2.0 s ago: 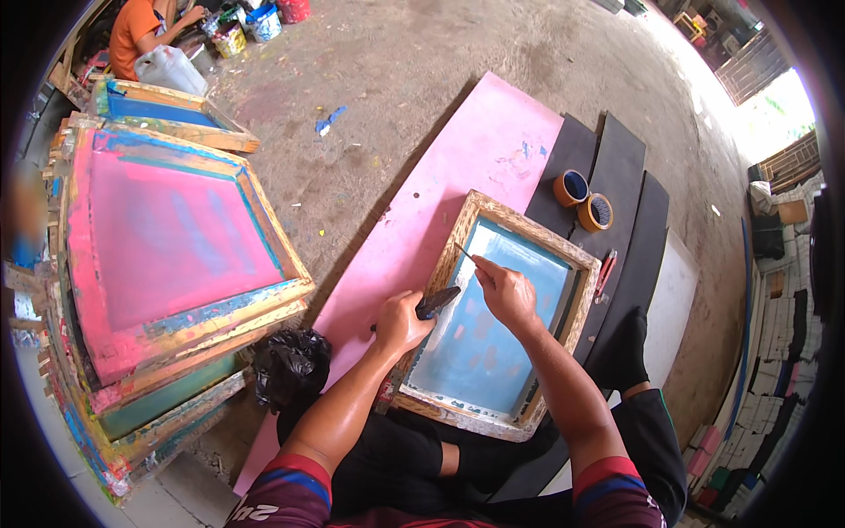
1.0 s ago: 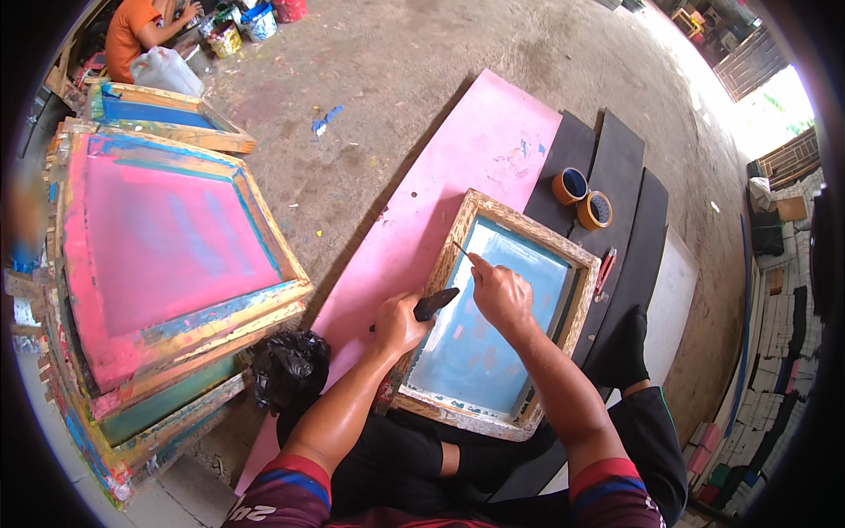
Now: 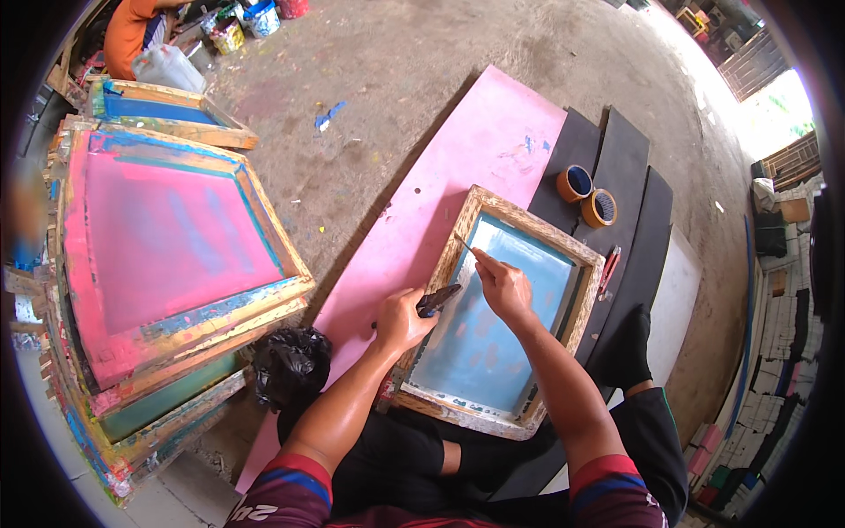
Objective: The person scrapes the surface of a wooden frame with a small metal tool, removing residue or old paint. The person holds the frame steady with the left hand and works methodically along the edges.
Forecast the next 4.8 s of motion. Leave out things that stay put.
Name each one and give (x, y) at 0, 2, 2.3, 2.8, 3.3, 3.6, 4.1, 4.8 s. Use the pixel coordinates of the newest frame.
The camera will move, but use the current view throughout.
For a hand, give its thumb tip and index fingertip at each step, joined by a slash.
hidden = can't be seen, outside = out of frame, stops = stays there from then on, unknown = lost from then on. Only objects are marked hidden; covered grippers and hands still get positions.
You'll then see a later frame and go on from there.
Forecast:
thin metal screwdriver: (474, 252) (475, 245) (471, 239) (469, 240) (479, 246) (475, 242) (472, 240) (454, 246)
right hand: (478, 267)/(475, 252) (482, 259)/(479, 246) (478, 257)/(473, 244) (473, 257)/(471, 245) (482, 257)/(480, 246) (480, 255)/(477, 244) (479, 256)/(475, 244) (462, 261)/(457, 256)

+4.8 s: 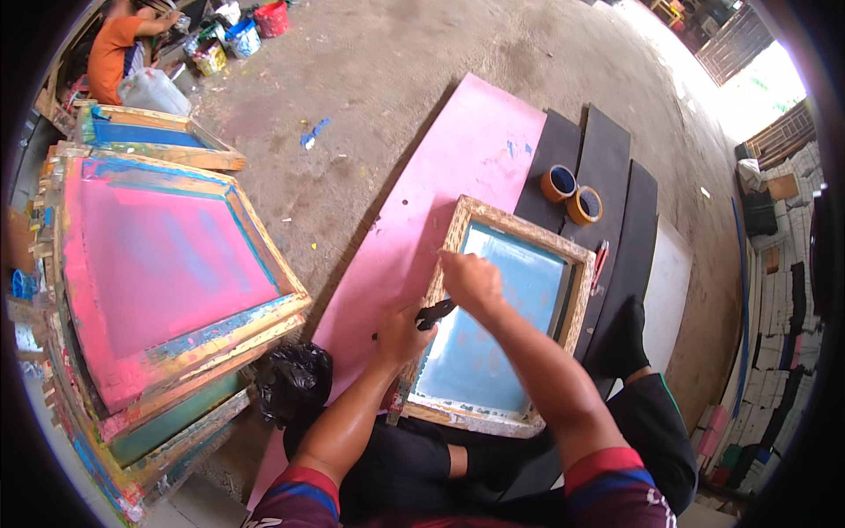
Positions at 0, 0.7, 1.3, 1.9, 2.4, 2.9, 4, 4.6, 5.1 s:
thin metal screwdriver: (445, 255) (466, 252) (465, 251) (463, 250) (463, 248) (463, 250) stops
right hand: (454, 269)/(448, 264) (473, 268)/(469, 255) (472, 267)/(468, 253) (474, 270)/(463, 251) (473, 262)/(467, 249) (468, 260)/(460, 246) (477, 268)/(475, 257) stops

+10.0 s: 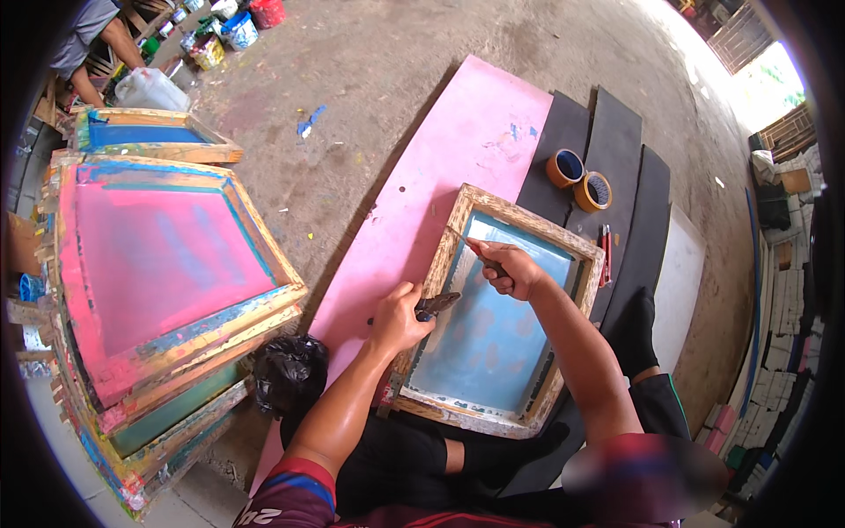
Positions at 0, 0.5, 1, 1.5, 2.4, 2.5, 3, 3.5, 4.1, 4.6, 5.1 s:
right hand: (480, 246)/(465, 244) (477, 253)/(474, 239) (478, 260)/(471, 236) (475, 257)/(472, 238) (470, 254)/(466, 241) (472, 260)/(468, 242) (469, 253)/(465, 239) (471, 253)/(468, 239) (476, 251)/(473, 236) (478, 236)/(467, 232) (481, 244)/(477, 230)

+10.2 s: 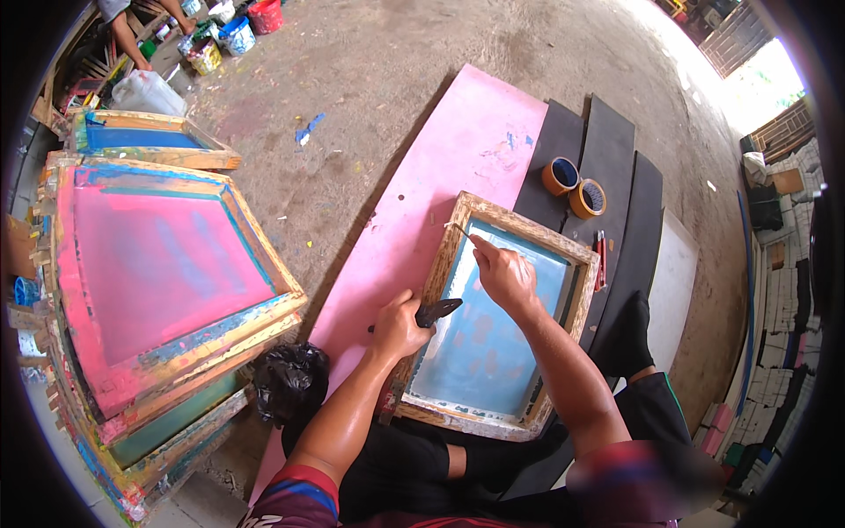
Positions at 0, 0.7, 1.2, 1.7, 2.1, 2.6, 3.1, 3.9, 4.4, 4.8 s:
left hand: (435, 324)/(421, 312) (429, 322)/(421, 301) (429, 323)/(422, 300) (428, 323)/(423, 294) (434, 323)/(428, 293) (429, 323)/(422, 296) (431, 323)/(419, 311) (433, 326)/(421, 306) stops

